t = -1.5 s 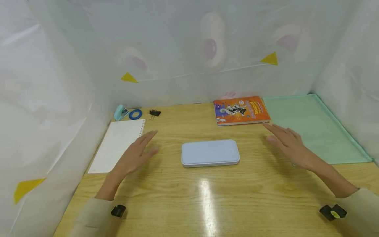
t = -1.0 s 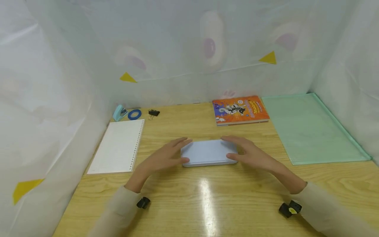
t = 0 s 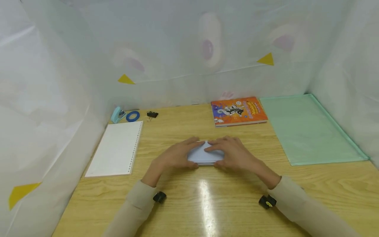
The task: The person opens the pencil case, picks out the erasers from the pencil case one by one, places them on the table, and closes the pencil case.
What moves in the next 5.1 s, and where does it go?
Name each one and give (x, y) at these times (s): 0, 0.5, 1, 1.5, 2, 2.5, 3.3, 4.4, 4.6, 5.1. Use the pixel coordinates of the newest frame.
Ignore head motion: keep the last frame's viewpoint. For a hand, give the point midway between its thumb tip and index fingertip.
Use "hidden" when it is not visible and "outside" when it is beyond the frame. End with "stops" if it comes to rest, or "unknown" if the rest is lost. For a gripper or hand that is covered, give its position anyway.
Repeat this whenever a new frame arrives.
light blue pencil case: (205, 153) (205, 146) (204, 145) (203, 144) (205, 146) (209, 150) (206, 147) (206, 141) stops
left hand: (203, 154) (203, 146) (202, 144) (202, 143) (202, 146) (202, 151) (181, 150) (189, 151) stops
right hand: (211, 158) (210, 148) (208, 146) (208, 144) (209, 146) (222, 152) (229, 129) (213, 146) (210, 146) (214, 141)

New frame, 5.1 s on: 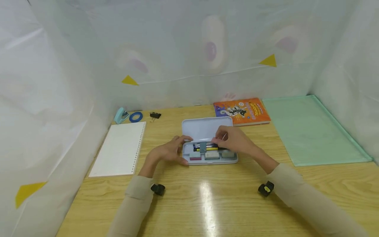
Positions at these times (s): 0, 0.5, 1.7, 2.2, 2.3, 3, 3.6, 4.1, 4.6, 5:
pink eraser: (217, 141) (238, 131) hidden (247, 133) stops
blue-gray eraser: (203, 147) (203, 147) (203, 147) (203, 147) (203, 147) (203, 148) (204, 148) (205, 147) (207, 142) (215, 139)
right hand: (217, 142) (241, 130) (243, 130) (212, 141) (209, 142) (207, 146) (205, 147) (206, 148) (206, 143) (216, 139)

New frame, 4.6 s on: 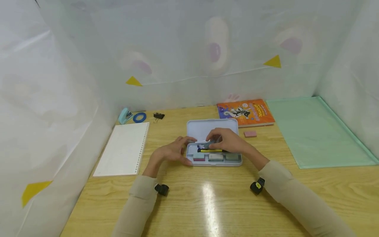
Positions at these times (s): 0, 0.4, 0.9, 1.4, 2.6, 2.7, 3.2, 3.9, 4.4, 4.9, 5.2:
blue-gray eraser: (211, 143) (219, 139) (243, 131) (265, 132) stops
pale green eraser: (232, 156) (232, 156) (232, 156) (232, 156) (232, 156) (232, 156) (232, 156) (232, 154) (239, 145) (250, 136) (253, 137)
right hand: (209, 144) (220, 140) (247, 129) (270, 128) (266, 133) (259, 136) (239, 151) (235, 155) (242, 144) (255, 133) (256, 133)

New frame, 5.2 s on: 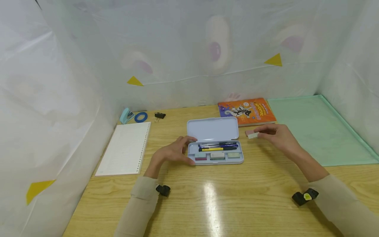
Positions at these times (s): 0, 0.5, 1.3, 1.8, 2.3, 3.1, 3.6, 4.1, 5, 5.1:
pale green eraser: (233, 155) (233, 155) (233, 155) (233, 155) (233, 155) (232, 157) (233, 157) (239, 150) (256, 134) (259, 134)
right hand: (257, 132) (258, 135) (264, 134) (249, 148) (238, 159) (237, 157) (238, 157) (243, 149) (259, 134) (263, 133)

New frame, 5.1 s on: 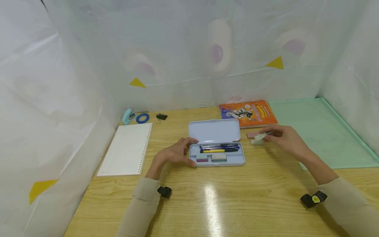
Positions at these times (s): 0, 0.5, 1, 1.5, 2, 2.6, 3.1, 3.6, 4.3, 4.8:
pale green eraser: (261, 136) (269, 140) (271, 140) stops
white eraser: (219, 157) (219, 157) (219, 157) (219, 157) (219, 157) (219, 156) (219, 156) (220, 155) (237, 149) (254, 143)
right hand: (265, 135) (274, 138) (277, 138) (276, 137) (243, 147) (223, 158) (223, 157) (224, 156) (241, 148) (259, 139)

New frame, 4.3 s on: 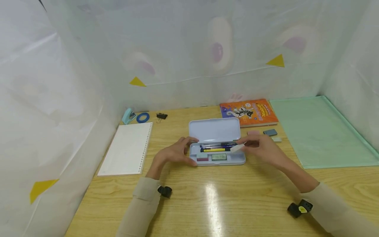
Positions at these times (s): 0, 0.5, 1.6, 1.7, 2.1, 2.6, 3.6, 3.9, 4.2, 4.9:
white eraser: (237, 148) (254, 142) (258, 147) (258, 147) (259, 147) stops
right hand: (241, 147) (259, 138) (262, 145) (263, 145) (266, 144) (269, 145) (222, 158) stops

